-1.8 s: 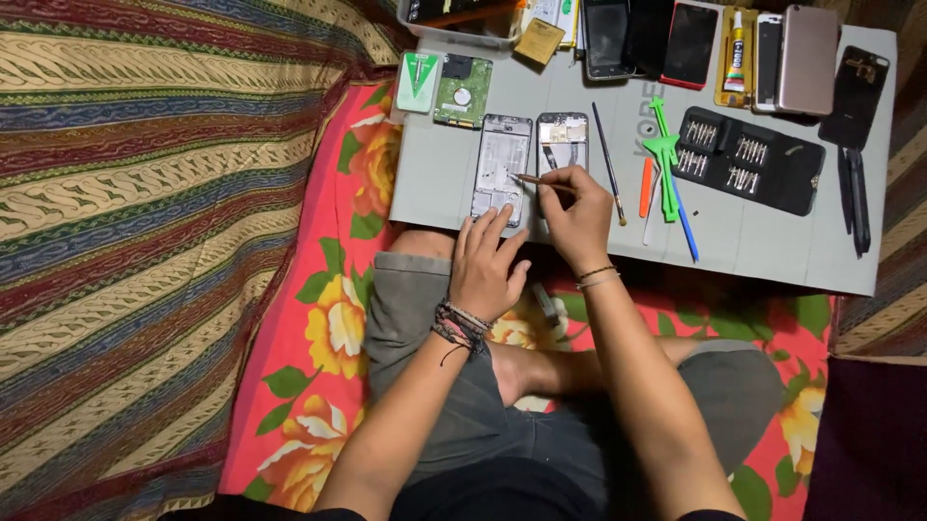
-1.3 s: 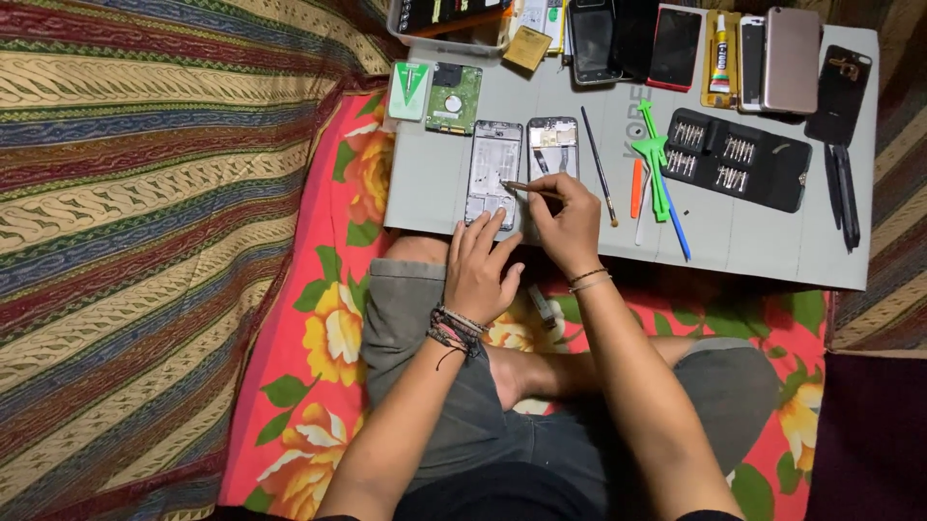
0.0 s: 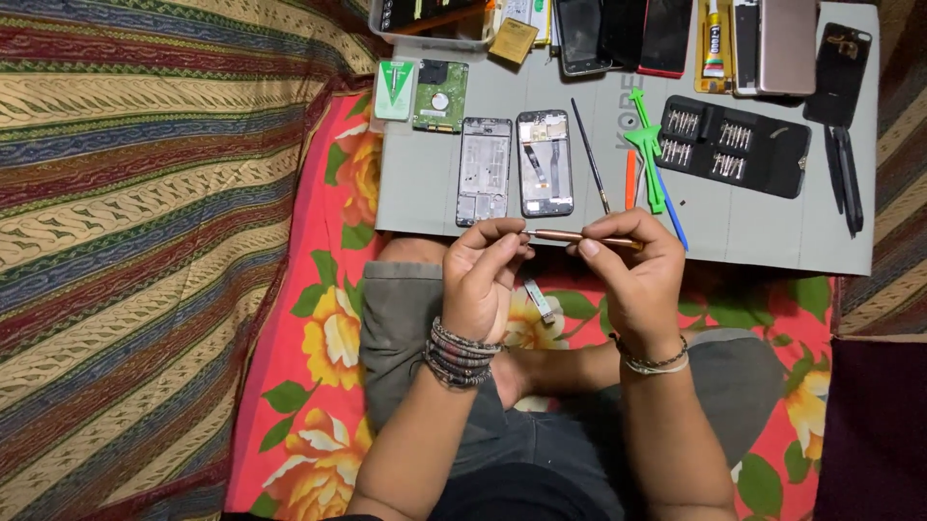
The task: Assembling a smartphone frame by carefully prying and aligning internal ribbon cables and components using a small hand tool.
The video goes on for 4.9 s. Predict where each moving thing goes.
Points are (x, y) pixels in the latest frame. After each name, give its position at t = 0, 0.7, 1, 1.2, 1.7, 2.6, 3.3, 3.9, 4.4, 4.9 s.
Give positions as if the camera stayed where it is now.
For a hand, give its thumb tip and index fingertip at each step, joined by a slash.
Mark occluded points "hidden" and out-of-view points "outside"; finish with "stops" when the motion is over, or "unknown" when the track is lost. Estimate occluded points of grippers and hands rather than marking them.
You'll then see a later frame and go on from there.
copper-colored precision screwdriver: (577, 237) (571, 245) (575, 251) (585, 248) (619, 223) (598, 211) (599, 211) (606, 211) stops
left hand: (513, 237)/(518, 224) (511, 240)/(501, 208) (520, 248)/(512, 217) (531, 250)/(532, 210) (541, 267)/(557, 227) stops
right hand: (582, 244)/(593, 235) (577, 251)/(587, 247) (579, 256)/(578, 241) (588, 256)/(596, 246) (623, 232)/(628, 219) (601, 217)/(598, 208) (605, 216)/(610, 208) (608, 205)/(615, 217) stops

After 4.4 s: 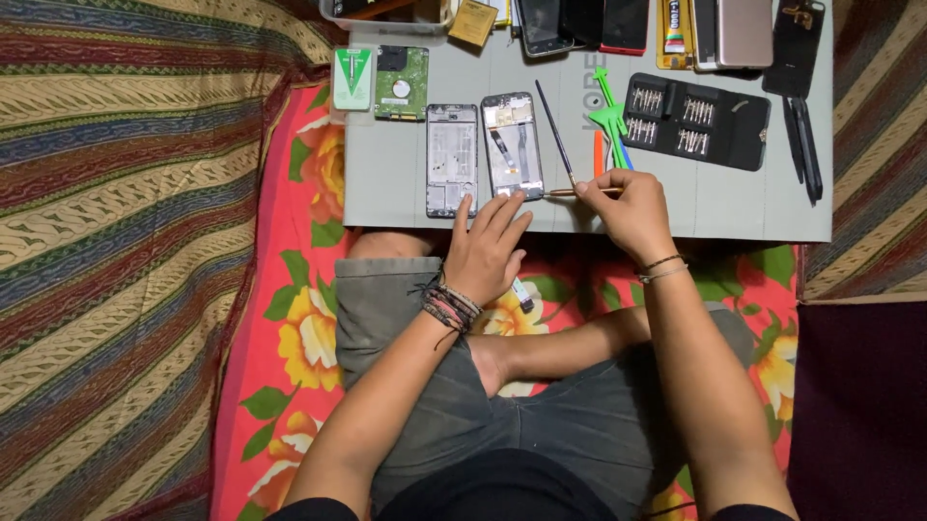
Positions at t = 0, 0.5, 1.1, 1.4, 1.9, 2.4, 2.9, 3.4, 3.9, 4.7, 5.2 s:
copper-colored precision screwdriver: (581, 191) (583, 193) (583, 192) (582, 193) (581, 194) (582, 194) (590, 195) (583, 196) (573, 195) (541, 191) (552, 185)
left hand: (522, 249)/(529, 213) (521, 250)/(529, 213) (520, 251)/(528, 214) (521, 251)/(529, 213) (521, 249)/(530, 212) (527, 232)/(542, 188) (530, 233)/(535, 192) (529, 234)/(535, 193) (529, 236)/(535, 194) (518, 241)/(524, 208) (520, 239)/(526, 206)
right hand: (583, 187)/(588, 196) (585, 190)/(591, 196) (585, 194)/(589, 194) (584, 195)/(588, 193) (577, 197)/(586, 192) (582, 199)/(588, 195) (590, 198)/(594, 196) (582, 199)/(587, 196) (575, 196)/(579, 193) (559, 179)/(561, 180) (566, 182)/(574, 175)

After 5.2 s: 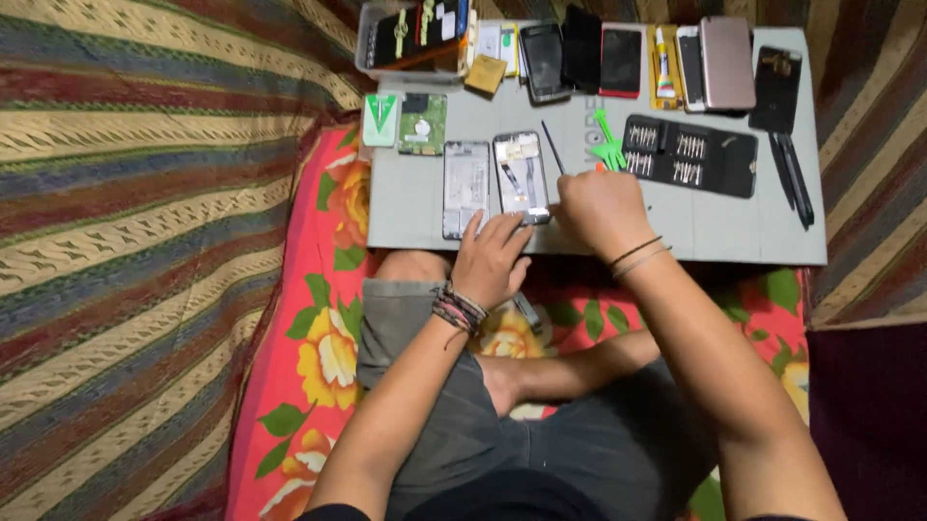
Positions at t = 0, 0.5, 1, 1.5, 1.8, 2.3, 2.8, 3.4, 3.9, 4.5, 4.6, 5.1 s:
copper-colored precision screwdriver: (555, 207) (555, 238) (496, 213) (494, 217) (513, 218) (521, 235) (533, 250) (538, 251) (539, 252) (591, 237) (598, 223) (579, 212)
left hand: (526, 257)/(531, 226) (439, 207)/(434, 195) (459, 237)/(451, 204) (460, 235)/(452, 203) (451, 215)/(454, 202) (488, 219)/(490, 207) (486, 222)/(493, 219) (486, 224)/(490, 217) (489, 228)/(492, 226) (535, 249)/(531, 231) (530, 258)/(530, 230) (529, 268)/(537, 223)
right hand: (567, 204)/(575, 197) (557, 243)/(559, 233) (502, 221)/(496, 210) (501, 223)/(491, 214) (522, 224)/(517, 211) (547, 250)/(543, 234) (550, 260)/(547, 245) (554, 264)/(553, 249) (556, 263)/(554, 249) (591, 242)/(593, 232) (596, 227)/(599, 219) (579, 219)/(580, 209)

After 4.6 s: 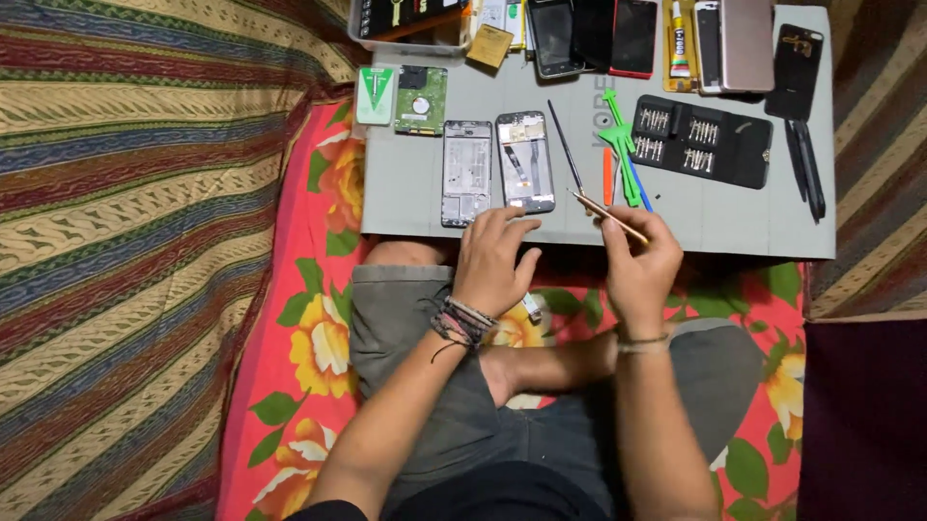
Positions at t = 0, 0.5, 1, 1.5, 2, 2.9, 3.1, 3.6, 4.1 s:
copper-colored precision screwdriver: (608, 217) (587, 204) (581, 201) (569, 197) hidden hidden (605, 179) (523, 211) (500, 189)
left hand: (535, 251)/(537, 222) (532, 260)/(543, 215) (533, 252)/(544, 215) (532, 253)/(544, 216) (532, 257)/(537, 224) (530, 254)/(540, 217) (522, 254)/(534, 216) (464, 219)/(457, 202) (465, 217)/(457, 203)
right hand: (605, 221)/(609, 213) (587, 212)/(588, 201) (586, 208)/(587, 199) (581, 186)/(583, 191) (572, 190)/(582, 185) (569, 189)/(589, 183) (606, 172)/(614, 185) (517, 212)/(526, 211) (498, 195)/(508, 193)

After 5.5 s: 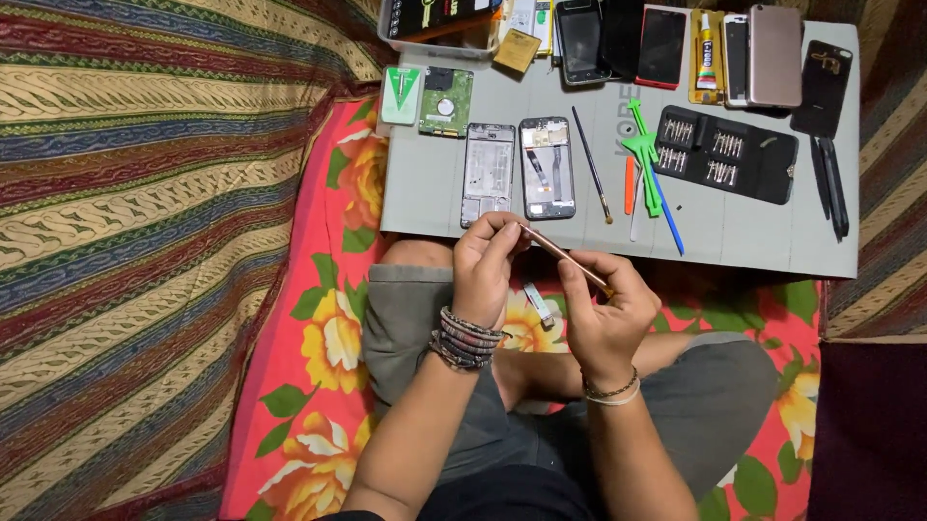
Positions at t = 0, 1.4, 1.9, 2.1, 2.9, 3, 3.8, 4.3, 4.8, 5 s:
copper-colored precision screwdriver: (565, 258) (570, 282) (583, 287) (586, 288) (590, 289) (591, 290) (627, 245) (592, 206) (581, 201) (563, 207)
left hand: (512, 223)/(522, 225) (523, 248)/(529, 247) (534, 247)/(538, 248) (538, 249)/(541, 248) (537, 253)/(542, 252) (535, 253)/(540, 254) (555, 267)/(556, 233) (545, 263)/(555, 231) stops
right hand: (564, 257)/(575, 252) (575, 285)/(580, 278) (582, 288)/(590, 279) (585, 289)/(592, 282) (590, 292)/(601, 283) (588, 292)/(601, 287) (623, 242)/(626, 242) (593, 211)/(601, 204) (587, 207)/(594, 199) (577, 190)/(583, 189)

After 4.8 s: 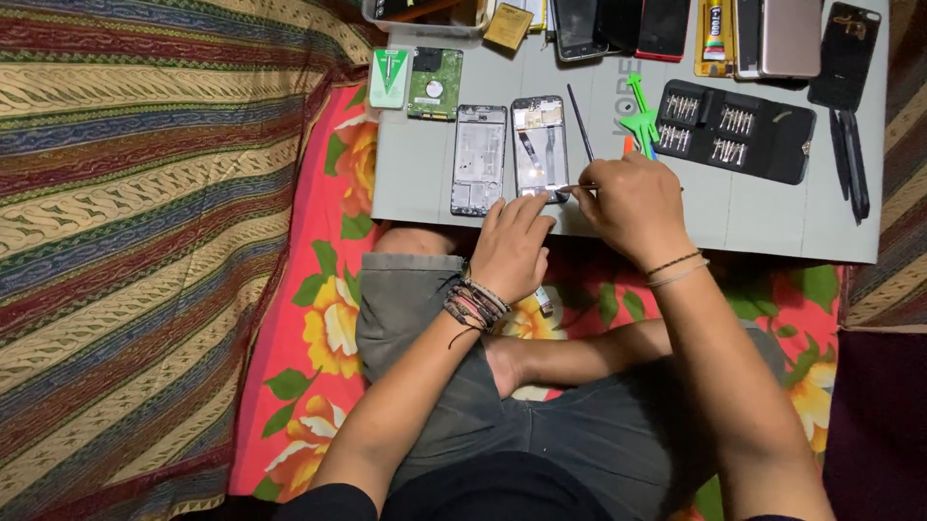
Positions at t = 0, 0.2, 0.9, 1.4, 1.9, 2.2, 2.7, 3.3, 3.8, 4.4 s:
copper-colored precision screwdriver: (578, 187) (560, 193) (564, 187) (567, 183) (588, 236) (536, 261) (540, 267) (545, 250) stops
left hand: (542, 248)/(551, 219) (542, 247)/(546, 222) (543, 249)/(545, 219) (547, 249)/(549, 219) (525, 225)/(530, 203) (458, 178)/(461, 175) (465, 160)/(466, 160) (491, 208)/(493, 207) (501, 216)/(506, 213) (508, 219)/(515, 216)
right hand: (585, 192)/(591, 184) (574, 175)/(579, 174) (569, 165)/(571, 164) (583, 179)/(596, 173) (600, 238)/(589, 245) (550, 267)/(543, 272) (554, 273)/(546, 276) (554, 257)/(546, 254) stops

